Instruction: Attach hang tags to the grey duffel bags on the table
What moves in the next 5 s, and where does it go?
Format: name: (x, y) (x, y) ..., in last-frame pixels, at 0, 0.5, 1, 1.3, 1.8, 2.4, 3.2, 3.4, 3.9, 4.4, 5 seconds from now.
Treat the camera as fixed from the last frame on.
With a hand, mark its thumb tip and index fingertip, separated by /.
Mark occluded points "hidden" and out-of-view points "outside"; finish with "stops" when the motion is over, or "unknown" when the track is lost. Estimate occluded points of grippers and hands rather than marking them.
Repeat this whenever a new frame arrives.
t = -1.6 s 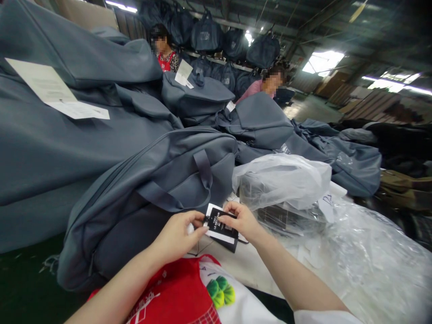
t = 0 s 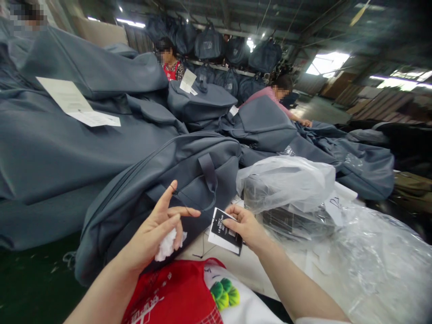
grey duffel bag: (161, 200) (161, 200) (161, 200) (161, 200) (161, 200) (161, 200) (161, 200) (161, 200) (174, 205) (172, 206) (171, 203)
bunch of black and white hang tags: (226, 231) (191, 259) (174, 282) (172, 305) (161, 311) outside (129, 225) (126, 237) (148, 219) (151, 208) (150, 213)
crumpled white cloth: (167, 244) (173, 230) (161, 241) (162, 254) (152, 261) (87, 298) (107, 219) (116, 221) (119, 214) (122, 208) (126, 206)
left hand: (179, 213)/(173, 183) (187, 230)/(162, 184) (174, 244)/(165, 189) (176, 266)/(180, 202) (174, 275)/(187, 234) (130, 249)/(130, 266) (131, 179)/(131, 193) (139, 189)/(138, 199) (148, 181)/(154, 184) (138, 180)/(142, 183) (140, 181)/(141, 183)
right hand: (223, 222)/(226, 218) (193, 239)/(202, 236) (183, 222)/(187, 222) (183, 203)/(186, 212) (205, 189)/(199, 192) (163, 237)/(154, 238) (129, 189)/(125, 183) (142, 164)/(147, 176) (151, 146)/(160, 162) (171, 182)/(158, 183) (174, 225)/(157, 210)

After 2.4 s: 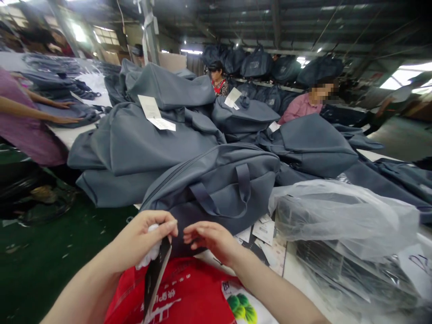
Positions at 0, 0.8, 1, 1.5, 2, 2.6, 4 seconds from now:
grey duffel bag: (211, 191) (211, 191) (211, 191) (217, 201) (212, 202) (211, 199) (206, 202)
bunch of black and white hang tags: (157, 274) (181, 207) (176, 216) (190, 208) (194, 199) (192, 204) (213, 209)
crumpled white cloth: (150, 249) (168, 197) (170, 202) (170, 198) (171, 194) (174, 194) (167, 181)
left hand: (179, 225)/(175, 239) (188, 171)/(184, 183) (189, 182)/(186, 190) (194, 177)/(197, 181) (186, 175)/(187, 179) (186, 176)/(187, 178) (180, 166)/(179, 174)
right hand: (200, 227)/(191, 226) (185, 179)/(181, 174) (196, 162)/(196, 172) (203, 150)/(206, 164) (214, 182)/(203, 180) (209, 220)/(197, 203) (213, 208)/(213, 208)

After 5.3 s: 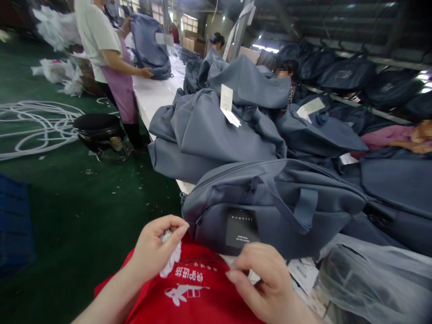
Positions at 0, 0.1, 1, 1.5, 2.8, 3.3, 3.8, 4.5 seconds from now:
grey duffel bag: (270, 209) (270, 209) (271, 202) (265, 205) (248, 207) (259, 207) (289, 29) (257, 53)
crumpled white cloth: (170, 253) (174, 255) hidden hidden hidden hidden outside (252, 220)
left hand: (183, 225)/(185, 227) (185, 230)/(188, 232) (192, 219)/(200, 207) (195, 216)/(202, 208) unknown
right hand: (232, 270)/(232, 273) (207, 281)/(206, 260) (220, 213)/(210, 199) (215, 209)/(214, 206) (270, 227)/(268, 223) (305, 216)/(305, 212) outside (269, 210)/(262, 212)

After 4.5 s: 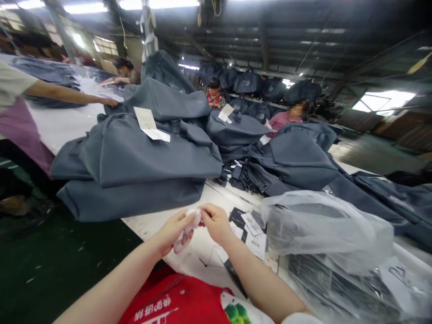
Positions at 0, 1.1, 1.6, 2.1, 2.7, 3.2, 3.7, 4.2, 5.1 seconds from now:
grey duffel bag: (297, 153) (297, 153) (300, 156) (306, 129) (211, 188) (212, 185) (203, 183) (203, 182) (197, 190)
crumpled white cloth: (189, 227) (260, 164) hidden hidden (200, 222) (207, 228) (199, 217) (204, 206) (212, 185)
right hand: (201, 210)/(197, 215) (266, 159)/(261, 154) (293, 162)/(294, 164) (351, 85)/(337, 92) (184, 231)/(196, 215) (203, 228)/(198, 208) (198, 207)/(198, 212) (191, 235)/(187, 233) (210, 177)/(206, 170)

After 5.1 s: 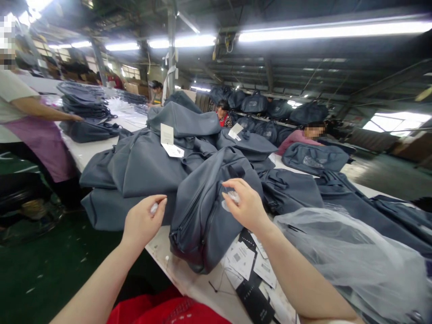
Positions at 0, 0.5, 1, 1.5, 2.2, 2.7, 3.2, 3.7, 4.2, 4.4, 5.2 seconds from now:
grey duffel bag: (213, 205) (220, 199) (212, 201) stops
bunch of black and white hang tags: hidden hidden hidden hidden (270, 240) (286, 237) (271, 244) (259, 281) (247, 291) (246, 303) (242, 277)
crumpled white cloth: (229, 201) (231, 228) (233, 268) (220, 302) (213, 294) (228, 267) (242, 265) (242, 275) (228, 278) (226, 286) (231, 265)
left hand: (166, 200)/(167, 197) (208, 209)/(196, 193) (231, 285)/(236, 260) (218, 289)/(234, 296) (222, 285)/(227, 284) (238, 263)/(240, 262) (251, 263)/(254, 265) (260, 273)/(258, 265) (240, 286)/(253, 283) (240, 279)/(251, 285) (238, 276)/(244, 248)
right hand: (227, 193)/(224, 186) (225, 220)/(224, 223) (233, 273)/(225, 261) (252, 264)/(248, 255) (265, 247)/(267, 245) (291, 245)/(283, 239) (275, 246)/(269, 241) (257, 255)/(253, 250) (264, 283)/(259, 285) (262, 296)/(256, 295) (263, 243)/(255, 224)

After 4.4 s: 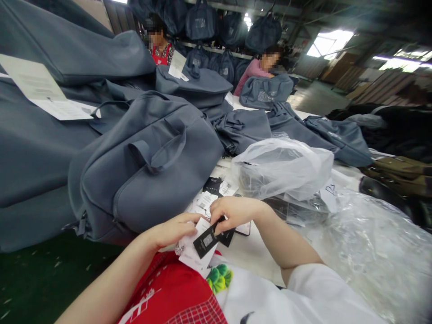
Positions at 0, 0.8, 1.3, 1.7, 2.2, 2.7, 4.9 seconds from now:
grey duffel bag: (144, 167) (144, 167) (144, 167) (144, 167) (157, 174) (162, 160) (158, 174)
bunch of black and white hang tags: (203, 245) (196, 228) (190, 240) (168, 252) (39, 141) (88, 151) (151, 170)
crumpled white cloth: (183, 241) (187, 221) (183, 217) (156, 220) hidden hidden (127, 162)
left hand: (197, 229)/(209, 227) (195, 227)/(199, 200) (195, 218)/(196, 209) (178, 207)/(178, 225) (85, 105)/(84, 120) (127, 131)/(115, 127) (133, 144)/(138, 153)
right hand: (216, 234)/(213, 234) (212, 191)/(204, 174) (198, 199)/(197, 176) (183, 188)/(172, 188) (143, 128)/(142, 120) (135, 107)/(135, 115) (130, 234)/(122, 184)

